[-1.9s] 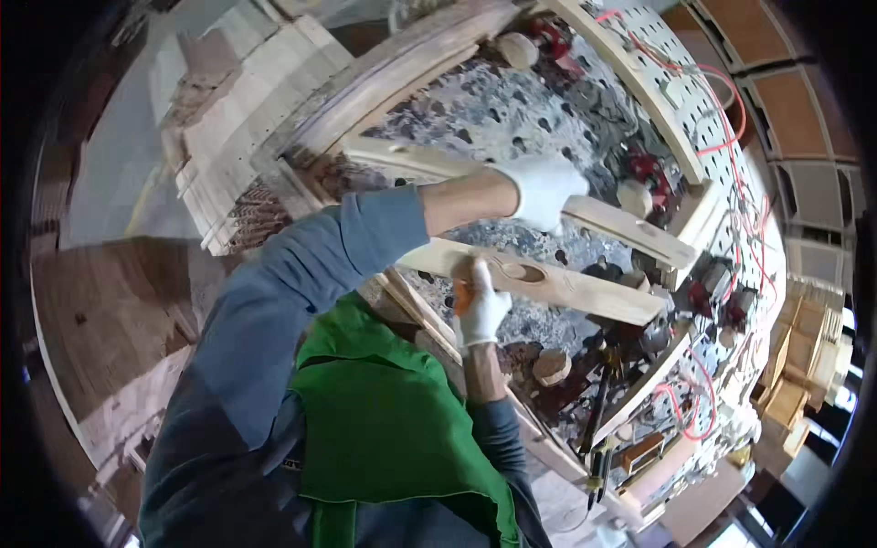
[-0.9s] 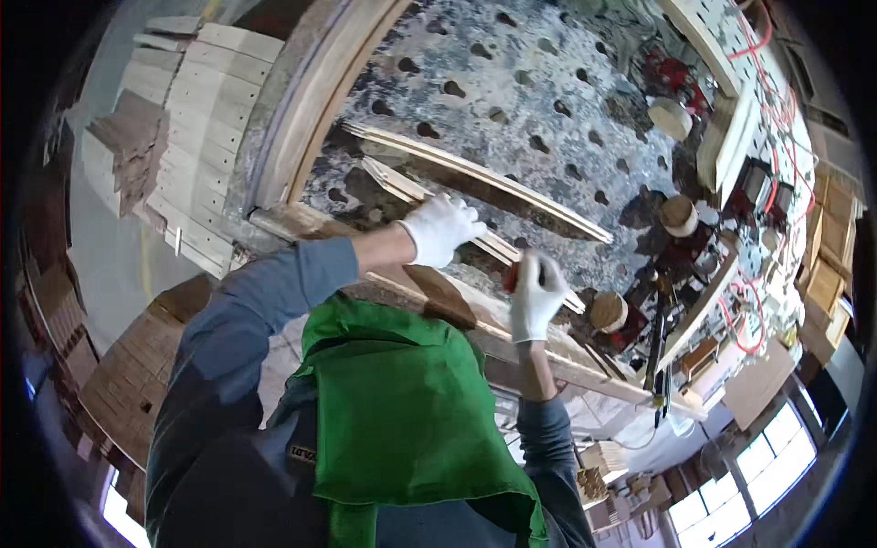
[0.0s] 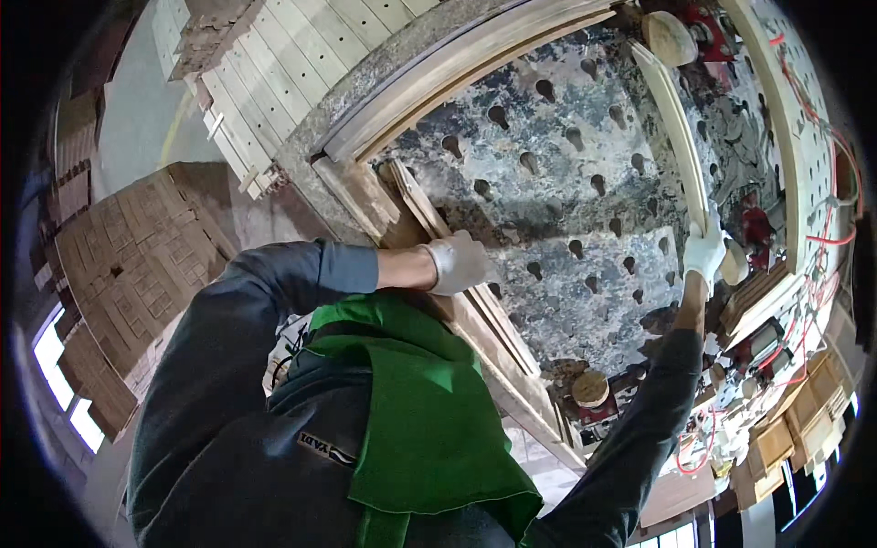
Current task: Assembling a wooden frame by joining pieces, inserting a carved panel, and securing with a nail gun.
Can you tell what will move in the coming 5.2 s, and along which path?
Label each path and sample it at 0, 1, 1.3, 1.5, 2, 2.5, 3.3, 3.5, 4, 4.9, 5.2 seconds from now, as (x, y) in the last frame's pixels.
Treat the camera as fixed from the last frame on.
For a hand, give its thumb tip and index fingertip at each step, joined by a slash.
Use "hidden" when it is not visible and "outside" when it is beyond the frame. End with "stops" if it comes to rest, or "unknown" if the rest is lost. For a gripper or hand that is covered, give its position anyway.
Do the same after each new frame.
long wooden frame rail: (681, 144) (687, 177) stops
long wooden frame rail: (466, 274) (467, 282) (464, 281) (466, 283) (481, 301) (478, 310) (440, 248) (440, 251) (442, 251) (449, 243) (444, 264)
short mitered wooden rail: hidden hidden hidden hidden (767, 315) (760, 338) (215, 298) (234, 266) (243, 248) (248, 241) (255, 188)
left hand: (465, 273)/(463, 274) (449, 269)/(443, 263) (440, 264)/(443, 253) (446, 255)/(461, 237) (454, 250)/(455, 231) (487, 256)/(490, 239) (268, 231)/(272, 215) (294, 217)/(293, 202) (286, 202)/(304, 190) (311, 198)/(322, 176) (255, 160)/(278, 133)
right hand: (695, 226)/(703, 215) (487, 324)/(490, 310) (479, 310)/(485, 302) (509, 320)/(524, 309) (740, 297)/(744, 305) (734, 353)/(733, 339) (439, 264)/(442, 255) (437, 266)/(437, 259) (436, 269)/(438, 262) (438, 265)/(438, 255) (545, 273)/(554, 260)

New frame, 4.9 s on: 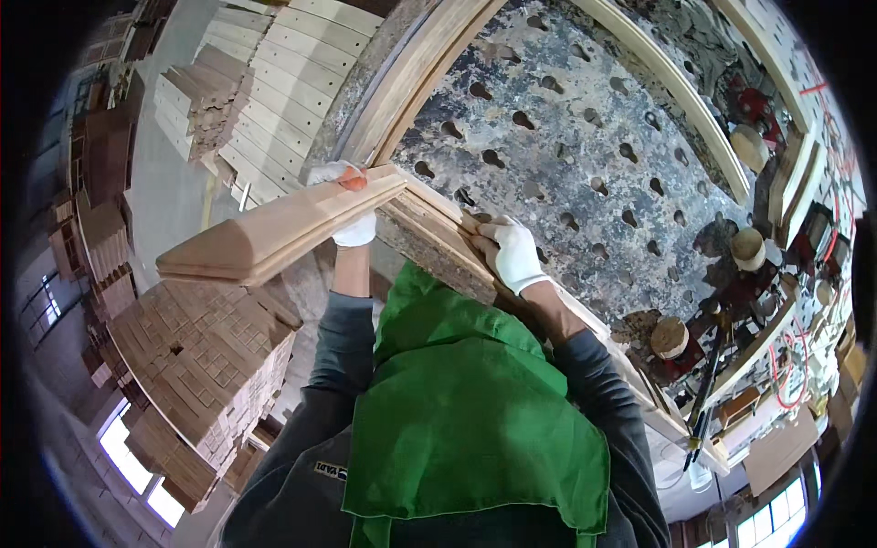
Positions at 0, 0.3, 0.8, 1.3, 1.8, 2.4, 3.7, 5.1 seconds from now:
long wooden frame rail: (486, 233) (488, 255) (488, 255) (488, 255) (488, 255) (488, 255) (488, 255) (482, 249)
short mitered wooden rail: (281, 230) (285, 202) (281, 150) (485, 60) (450, 55) (284, 259) (276, 252) (272, 225)
gray cloth rag: (699, 34) (699, 34) (699, 34) (686, 45) (595, 215) (425, 148) (441, 185) (614, 125)
left hand: (335, 196)/(343, 179) (282, 185)/(298, 161) (343, 216)/(272, 182) (447, 92)/(428, 42) (456, 78)/(427, 15) (369, 232)/(323, 179) (360, 220)/(332, 177) (348, 211)/(320, 177)
right hand: (475, 243)/(473, 235) (580, 222)/(585, 208) (709, 56)/(723, 41) (701, 59)/(697, 62) (607, 218)/(605, 200) (431, 158)/(426, 137) (440, 179)/(431, 177) (494, 256)/(493, 250)

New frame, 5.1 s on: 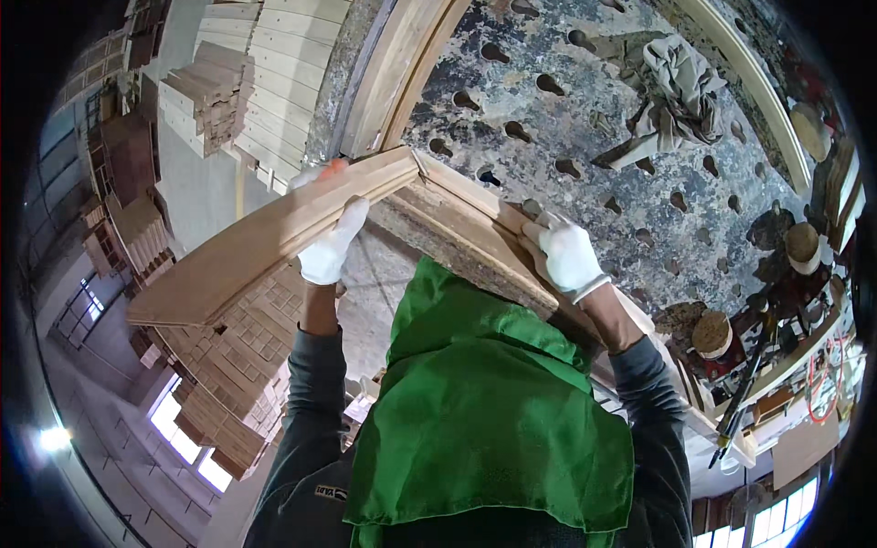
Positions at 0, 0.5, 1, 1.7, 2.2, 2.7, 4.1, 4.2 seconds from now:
long wooden frame rail: (521, 223) (523, 223) (511, 216) (506, 205) (521, 212) (600, 251) hidden hidden
short mitered wooden rail: (271, 240) (285, 268) (283, 255) (265, 261) (254, 262) stops
carved wooden panel: hidden hidden hidden hidden hidden (440, 516) (423, 501) (424, 504)
left hand: (360, 203)/(324, 171) (382, 211)/(349, 178) (372, 205)/(339, 169) (364, 198)/(327, 160) (447, 273)/(442, 256) (513, 221)/(518, 201) (425, 468)/(425, 462) (426, 470)/(427, 465)
right hand: (530, 240)/(529, 232) (524, 238)/(530, 232) (515, 230)/(517, 225) (509, 220)/(512, 210) (512, 228)/(514, 208) (523, 384)/(527, 379) (417, 452)/(415, 451) (419, 456)/(417, 455)

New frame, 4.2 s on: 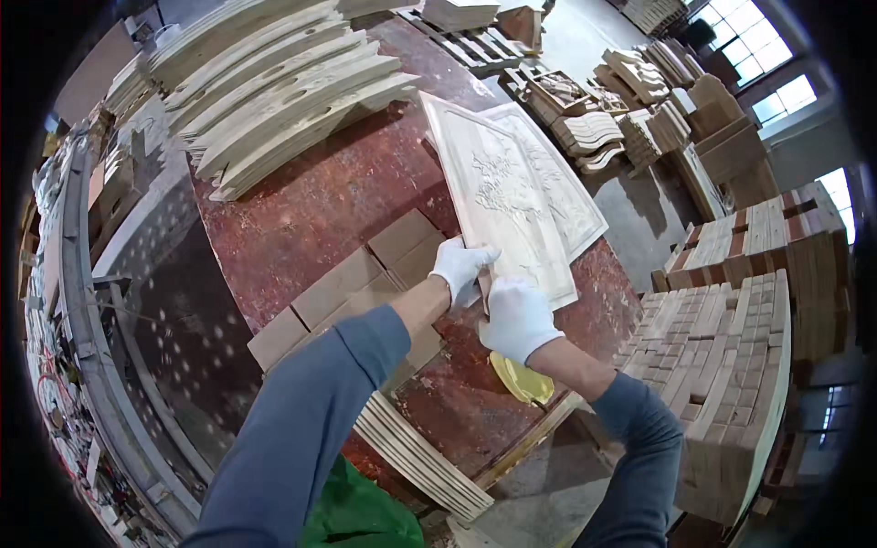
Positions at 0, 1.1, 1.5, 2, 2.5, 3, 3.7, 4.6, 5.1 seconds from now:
carved wooden panel: (499, 196) outside outside outside outside outside outside outside outside
left hand: (487, 247)/(490, 244) outside outside outside outside outside outside outside outside

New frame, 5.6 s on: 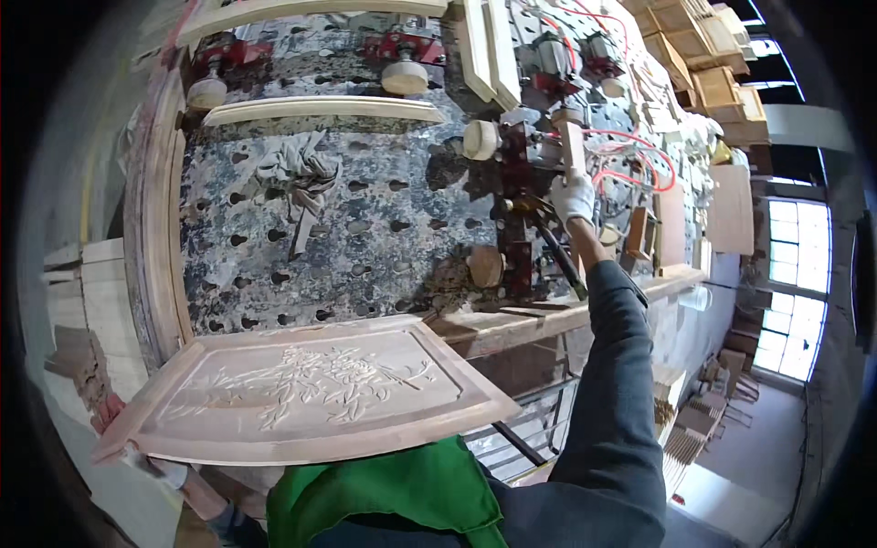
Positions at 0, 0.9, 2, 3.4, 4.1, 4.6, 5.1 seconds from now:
long wooden frame rail: (326, 108) (326, 108) (326, 108) (326, 108) (260, 110) (203, 351) (186, 416)
long wooden frame rail: (308, 330) (318, 329) (313, 330) (302, 337) (307, 342) (324, 356) hidden
short mitered wooden rail: (148, 397) (143, 397) (155, 395) (154, 417) (120, 428) (119, 462) (121, 451)
short mitered wooden rail: (503, 52) (517, 55) (493, 361) (435, 357) (113, 504) hidden hidden
carved wooden panel: (308, 388) (313, 406) (323, 406) (295, 400) (164, 439) (185, 501) (194, 459)
left hand: (139, 441)/(112, 429) (113, 433)/(97, 407) (141, 442)/(150, 386) (118, 424)/(107, 388) (143, 498)/(112, 412) (135, 475)/(80, 417) (122, 448)/(83, 407)
right hand: (556, 178)/(563, 171) (541, 68)/(542, 72) (523, 372)/(522, 360) (362, 169)/(354, 145) (333, 220)/(305, 108) (372, 484)/(305, 424) (347, 451)/(270, 425)

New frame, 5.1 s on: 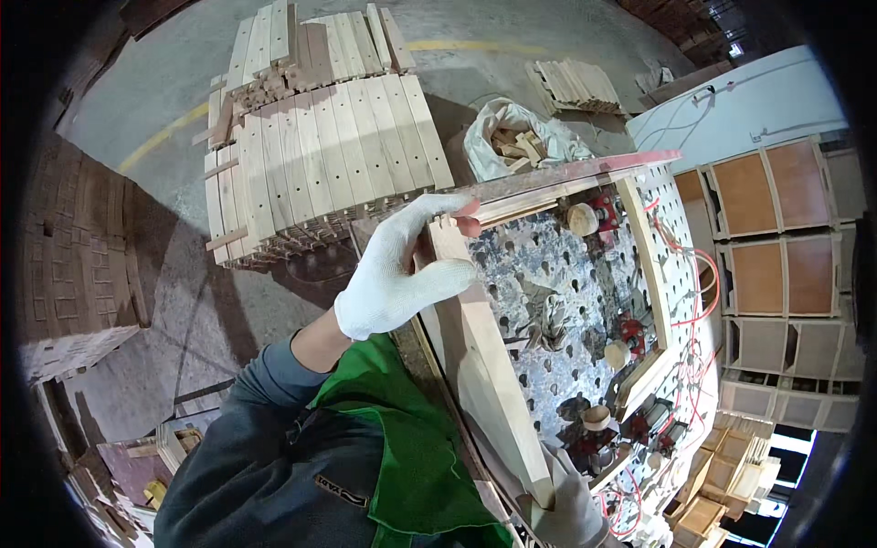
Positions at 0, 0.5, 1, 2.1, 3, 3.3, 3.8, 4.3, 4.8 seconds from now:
long wooden frame rail: (493, 356) (492, 354) (454, 399) (494, 452) (577, 393) (578, 377) (587, 360) (589, 315) (571, 306)
long wooden frame rail: hidden hidden hidden hidden hidden (545, 433) (516, 440) (496, 399) (476, 392)
short mitered wooden rail: (423, 253) (421, 252) (472, 301) hidden hidden hidden (593, 328) (561, 260) (542, 252)
short mitered wooden rail: hidden hidden hidden hidden (634, 449) (588, 476) (569, 466) (565, 437) (546, 421)
gray cloth rag: (540, 318) (540, 318) (540, 318) (540, 318) (606, 350) (601, 431) (610, 440) (628, 308) (628, 308)
carved wooden panel: (469, 377) (467, 376) (496, 388) hidden hidden (569, 416) (560, 409) (546, 374) (527, 358)
left hand: (459, 276)/(475, 200) (472, 266)/(480, 210) (418, 204)/(433, 158) (477, 423)/(514, 415) (592, 379)/(603, 370) (594, 364)/(599, 356) (586, 383)/(604, 364) (590, 375)/(606, 358) (575, 360)/(587, 342)
right hand: (526, 481)/(529, 433) (523, 485)/(521, 436) (503, 484)/(514, 431) (540, 519)/(583, 498) (610, 367)/(605, 356) (626, 441)/(614, 437) (642, 451)/(628, 448) (564, 465)/(565, 468) (561, 465)/(560, 459)

